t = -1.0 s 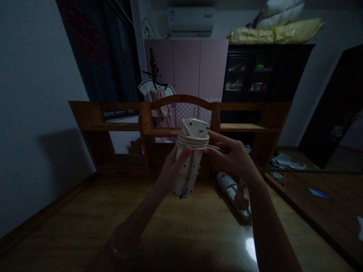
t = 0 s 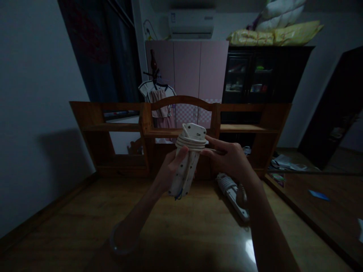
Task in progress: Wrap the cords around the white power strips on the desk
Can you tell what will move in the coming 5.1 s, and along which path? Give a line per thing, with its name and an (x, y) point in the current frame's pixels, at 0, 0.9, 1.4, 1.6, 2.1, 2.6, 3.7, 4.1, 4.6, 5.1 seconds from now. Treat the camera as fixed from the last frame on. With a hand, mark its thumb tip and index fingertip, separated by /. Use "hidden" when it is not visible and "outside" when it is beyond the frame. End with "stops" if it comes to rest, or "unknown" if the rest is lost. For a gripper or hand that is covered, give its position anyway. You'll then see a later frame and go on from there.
cream-white power strip with wrapped cord: (187, 162) (182, 159) (174, 154) (177, 154) (173, 150) (172, 149) (224, 198) (218, 190) (219, 184) (192, 168)
left hand: (188, 148)/(196, 156) (188, 147)/(191, 145) unknown
right hand: (204, 153)/(206, 135) (201, 150)/(199, 137) (206, 154)/(207, 159) (210, 155)/(209, 155) (210, 158)/(209, 158) (213, 160)/(209, 163) (212, 160)/(219, 167) (209, 163)/(215, 170) (211, 159)/(212, 166) (205, 152)/(201, 158)

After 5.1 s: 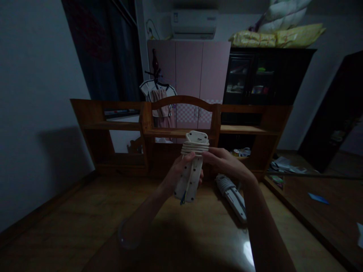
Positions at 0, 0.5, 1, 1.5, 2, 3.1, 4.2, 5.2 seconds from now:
cream-white power strip with wrapped cord: (191, 168) (191, 167) (188, 165) (187, 165) (188, 169) (183, 176) (187, 171) (193, 175)
left hand: (192, 154)/(202, 165) (190, 153)/(201, 161) (194, 160)/(198, 157) (188, 161)/(197, 158) (185, 154)/(199, 164) (170, 160)/(190, 184) (188, 154)/(199, 165) (205, 168)/(207, 171)
right hand: (205, 153)/(201, 159) (198, 157)/(196, 158) (196, 164)/(192, 155) (191, 166)/(192, 157) (200, 163)/(198, 164) (190, 173)/(204, 172) (204, 159)/(209, 157) (204, 176)/(198, 163)

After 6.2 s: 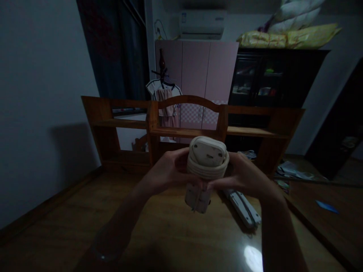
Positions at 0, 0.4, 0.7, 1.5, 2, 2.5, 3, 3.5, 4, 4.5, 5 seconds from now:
cream-white power strip with wrapped cord: (203, 179) (207, 182) (208, 181) (215, 178) (212, 181) (210, 179) (207, 178) (187, 158) (191, 157) (191, 160) (198, 164)
left hand: (203, 187)/(205, 156) (204, 185)/(209, 155) (211, 182)/(211, 154) (219, 181)/(215, 150) (221, 172)/(213, 151) (217, 171)/(209, 151) (218, 174)/(210, 151) (190, 148)/(184, 136) (193, 150)/(184, 139) (190, 147)/(185, 136) (195, 149)/(193, 139)
right hand: (207, 190)/(202, 166) (212, 186)/(207, 165) (212, 184)/(207, 166) (219, 179)/(216, 164) (213, 157)/(230, 169) (210, 159)/(228, 169) (215, 156)/(230, 171) (220, 141)/(211, 149) (202, 146)/(198, 144) (210, 150)/(203, 140) (212, 152)/(212, 146)

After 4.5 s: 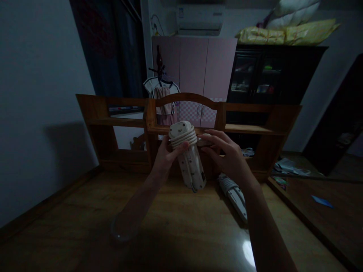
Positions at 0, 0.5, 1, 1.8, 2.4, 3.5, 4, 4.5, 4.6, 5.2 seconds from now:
cream-white power strip with wrapped cord: (189, 158) (194, 162) (198, 167) (197, 161) (202, 169) hidden hidden (270, 200) stops
left hand: (187, 145)/(182, 134) (193, 147)/(191, 137) (199, 152)/(195, 139) (205, 158)/(192, 142) (215, 164)/(200, 146) (113, 250)/(113, 271) (111, 255)/outside (127, 234)/(122, 255) (141, 210)/(136, 230) (179, 198)/(180, 199)
right hand: (208, 148)/(201, 138) (210, 150)/(210, 144) (218, 143)/(217, 153) (201, 161)/(205, 149) (203, 157)/(204, 145) unknown

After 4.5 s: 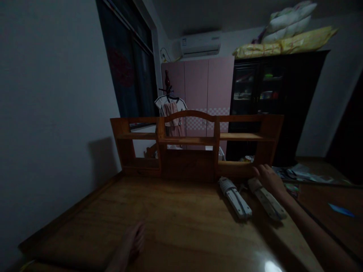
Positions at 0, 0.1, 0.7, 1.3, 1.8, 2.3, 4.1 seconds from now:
left hand: (146, 215)/(143, 229) (155, 199)/(152, 214) (183, 195)/(184, 196) (183, 193)/(178, 206) (181, 190)/(174, 200) (176, 186)/(170, 196) (181, 190)/(176, 197)
right hand: (254, 168)/(254, 169) (244, 167)/(244, 169) (198, 206)/(196, 203) (196, 204)/(194, 203) (199, 203)/(197, 204) (202, 199)/(200, 199) (221, 174)/(223, 160)

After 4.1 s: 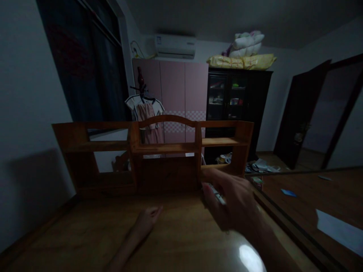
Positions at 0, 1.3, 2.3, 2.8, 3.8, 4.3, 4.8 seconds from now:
white power strip with wrapped grey cord: (218, 197) hidden (181, 226) (180, 231) stops
left hand: (163, 209)/(157, 219) (164, 215)/(159, 226) (173, 225)/(165, 225) (171, 220)/(168, 222) (170, 225)/(167, 224) stops

